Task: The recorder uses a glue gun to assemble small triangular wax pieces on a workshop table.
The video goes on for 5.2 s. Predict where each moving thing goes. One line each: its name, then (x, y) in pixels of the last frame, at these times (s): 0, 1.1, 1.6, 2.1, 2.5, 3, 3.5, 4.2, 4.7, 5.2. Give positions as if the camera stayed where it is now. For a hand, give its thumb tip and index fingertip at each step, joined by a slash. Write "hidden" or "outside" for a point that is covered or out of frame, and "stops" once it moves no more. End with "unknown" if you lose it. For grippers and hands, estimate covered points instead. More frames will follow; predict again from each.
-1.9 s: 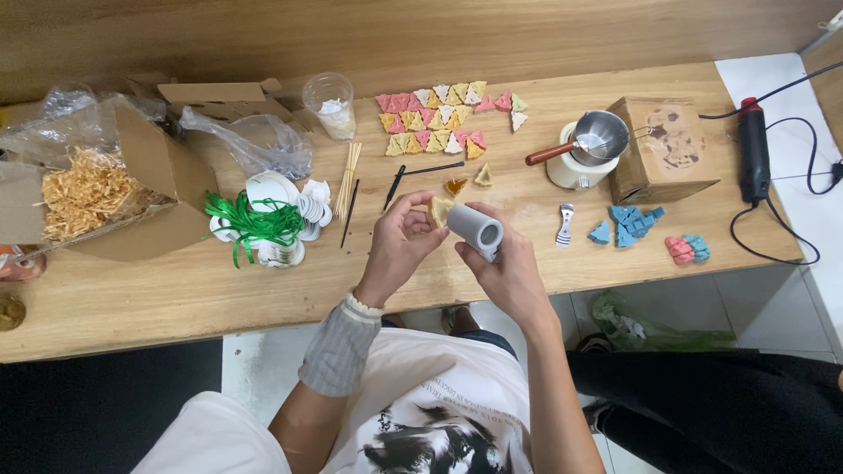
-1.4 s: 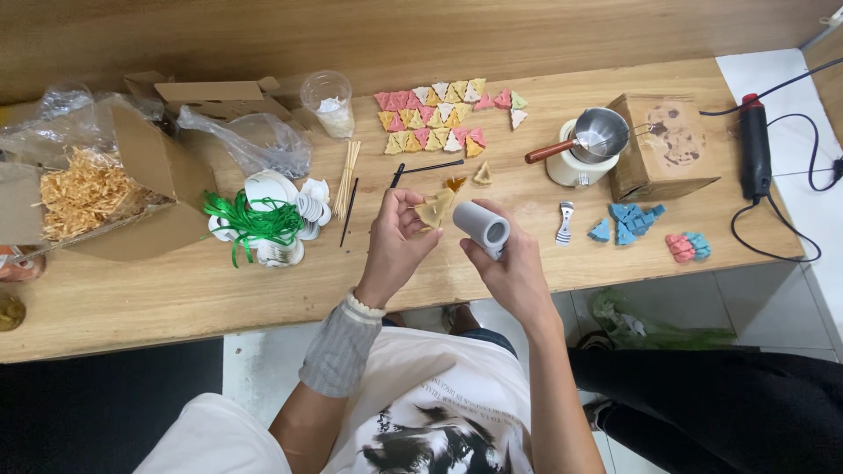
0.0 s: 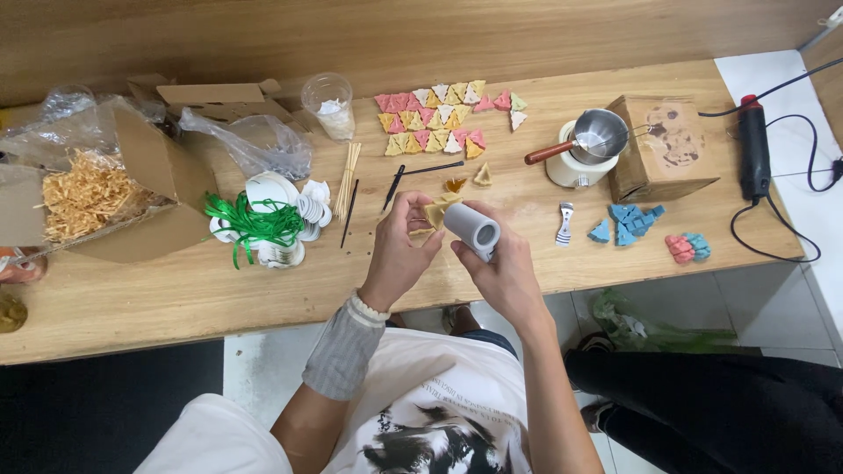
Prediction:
grey handheld gun-shaped blower: (472, 228) (461, 237) (464, 232) (459, 231) (461, 230) (459, 232) (456, 233) (456, 235) (453, 235) (447, 237)
yellow triangular wax mold: (436, 213) (415, 211) (419, 215) (423, 216) (426, 218) (419, 227) (416, 228) stops
left hand: (443, 230)/(429, 201) (396, 198)/(418, 181) (404, 201)/(425, 184) (406, 201)/(431, 185) (421, 205)/(436, 190) (413, 203)/(428, 205) (411, 204)/(426, 207) (399, 205)/(422, 194) (395, 198)/(427, 196) (398, 199)/(429, 198)
right hand: (453, 244)/(465, 204) (442, 256)/(449, 219) (445, 249)/(456, 208) (443, 248)/(452, 207) (446, 245)/(455, 206) (440, 247)/(450, 207) (438, 250)/(447, 209) (439, 251)/(447, 210) (437, 253)/(444, 210) (433, 254)/(440, 213)

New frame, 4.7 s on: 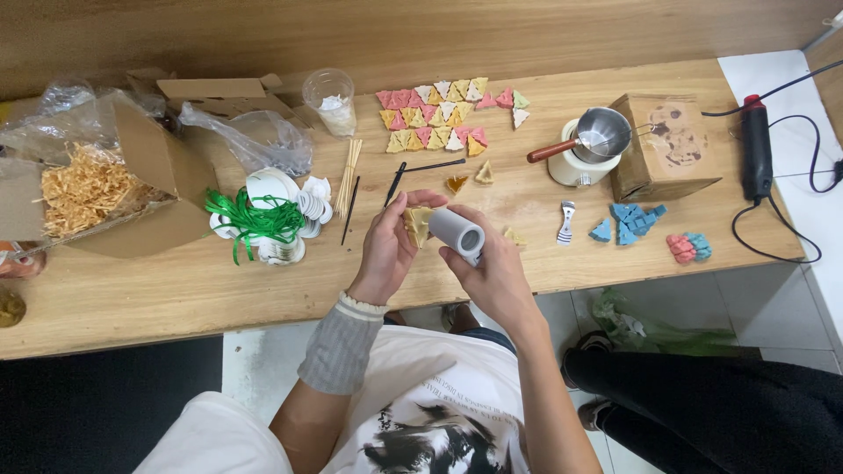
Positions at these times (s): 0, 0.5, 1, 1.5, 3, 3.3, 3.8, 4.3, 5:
right hand: (440, 251)/(448, 208) (436, 252)/(444, 210) (433, 256)/(442, 211) (431, 255)/(439, 212) (432, 254)/(438, 204) (441, 254)/(446, 210) (437, 271)/(437, 227) (449, 252)/(455, 207) (435, 253)/(440, 204)

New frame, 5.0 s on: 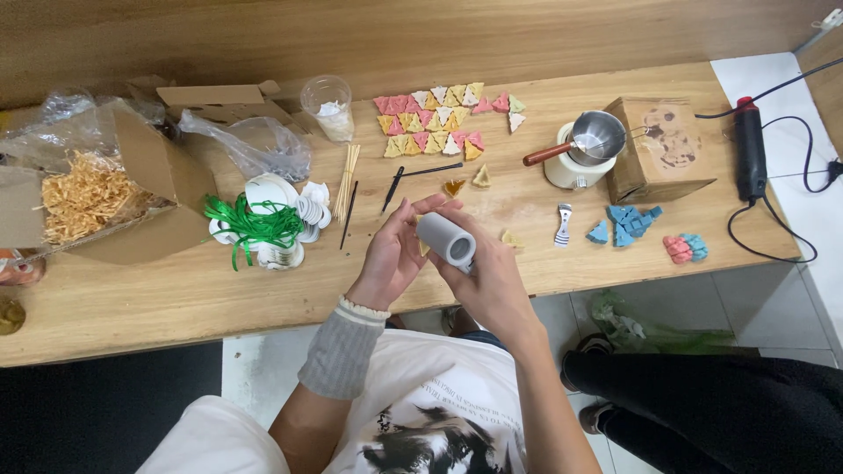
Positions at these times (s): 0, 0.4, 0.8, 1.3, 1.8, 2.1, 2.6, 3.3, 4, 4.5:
grey handheld gun-shaped blower: (447, 240) (450, 239) (437, 248) (441, 249) (456, 240) (435, 253) (467, 235) (460, 238) (464, 240) (465, 243)
left hand: (403, 200)/(442, 198) (394, 195)/(432, 193) (400, 199)/(440, 197) (380, 190)/(421, 187) (400, 196)/(440, 194) (384, 188)/(424, 184) (397, 191)/(436, 189) (402, 195)/(440, 193) (395, 196)/(431, 191) (414, 217)/(436, 200)
right hand: (432, 257)/(436, 208) (435, 257)/(441, 206) (431, 273)/(428, 218) (431, 267)/(436, 220) (442, 259)/(446, 212) (428, 273)/(428, 224) (452, 254)/(459, 207) (447, 258)/(450, 211) (448, 258)/(454, 212) (453, 261)/(459, 218)

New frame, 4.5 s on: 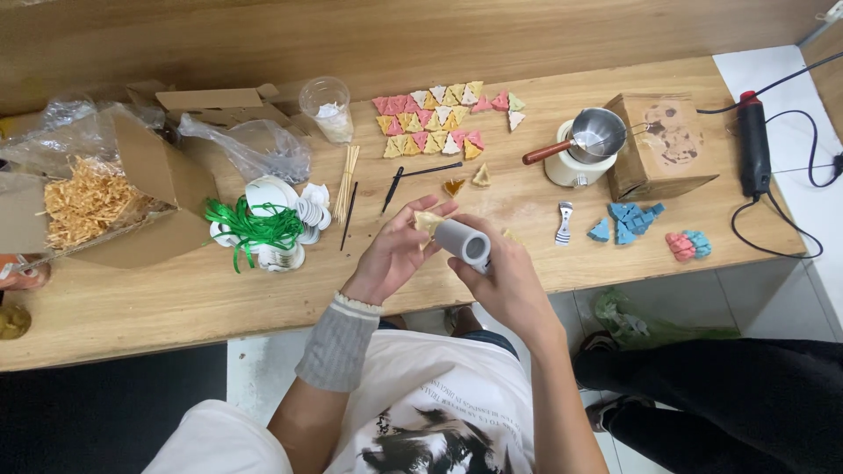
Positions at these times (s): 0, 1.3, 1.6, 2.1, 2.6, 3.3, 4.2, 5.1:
grey handheld gun-shaped blower: (462, 242) (531, 234) (550, 233) (551, 236) (544, 236) (554, 233) (624, 245) (610, 222)
yellow triangular wax mold: (425, 224) (479, 225) (498, 220) (509, 216) (504, 215) (510, 214) (587, 219) (556, 205)
left hand: (412, 217)/(434, 200) (473, 243)/(477, 204) (486, 238)/(483, 198) (492, 228)/(502, 226) (486, 226)/(494, 226) (488, 226)/(498, 227) (580, 142)/(577, 143) (529, 218)/(542, 189)
right hand: (451, 261)/(456, 218) (489, 249)/(511, 205) (496, 247)/(520, 201) (497, 243)/(538, 196) (490, 242)/(530, 195) (499, 240)/(542, 195) (583, 236)/(605, 212) (572, 221)/(591, 185)

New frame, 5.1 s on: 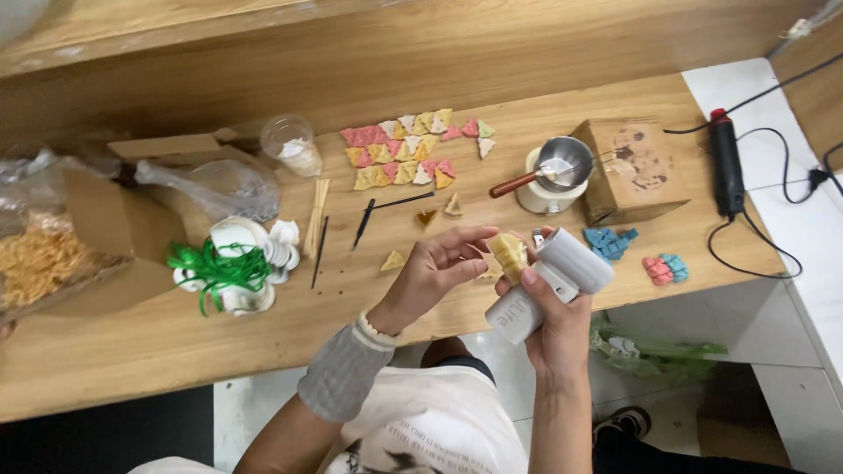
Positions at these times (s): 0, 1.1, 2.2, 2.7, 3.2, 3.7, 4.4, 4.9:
grey handheld gun-shaped blower: (564, 270) (469, 275) (469, 279) (488, 273) (590, 277) (627, 288) (310, 274) (234, 314)
yellow triangular wax mold: (510, 253) (415, 267) (415, 271) (437, 262) (538, 258) (579, 266) (291, 262) (228, 276)
left hand: (484, 265)/(497, 233) (401, 279)/(409, 246) (410, 286)/(413, 250) (430, 270)/(436, 241) (527, 185)/(522, 174) (567, 171)/(569, 145) (259, 260)/(297, 242) (195, 280)/(255, 278)
right hand: (524, 271)/(546, 230) (420, 292)/(442, 245) (422, 298)/(443, 244) (439, 288)/(461, 249) (547, 275)/(572, 246) (587, 280)/(610, 259) (292, 291)/(303, 250) (225, 340)/(256, 293)

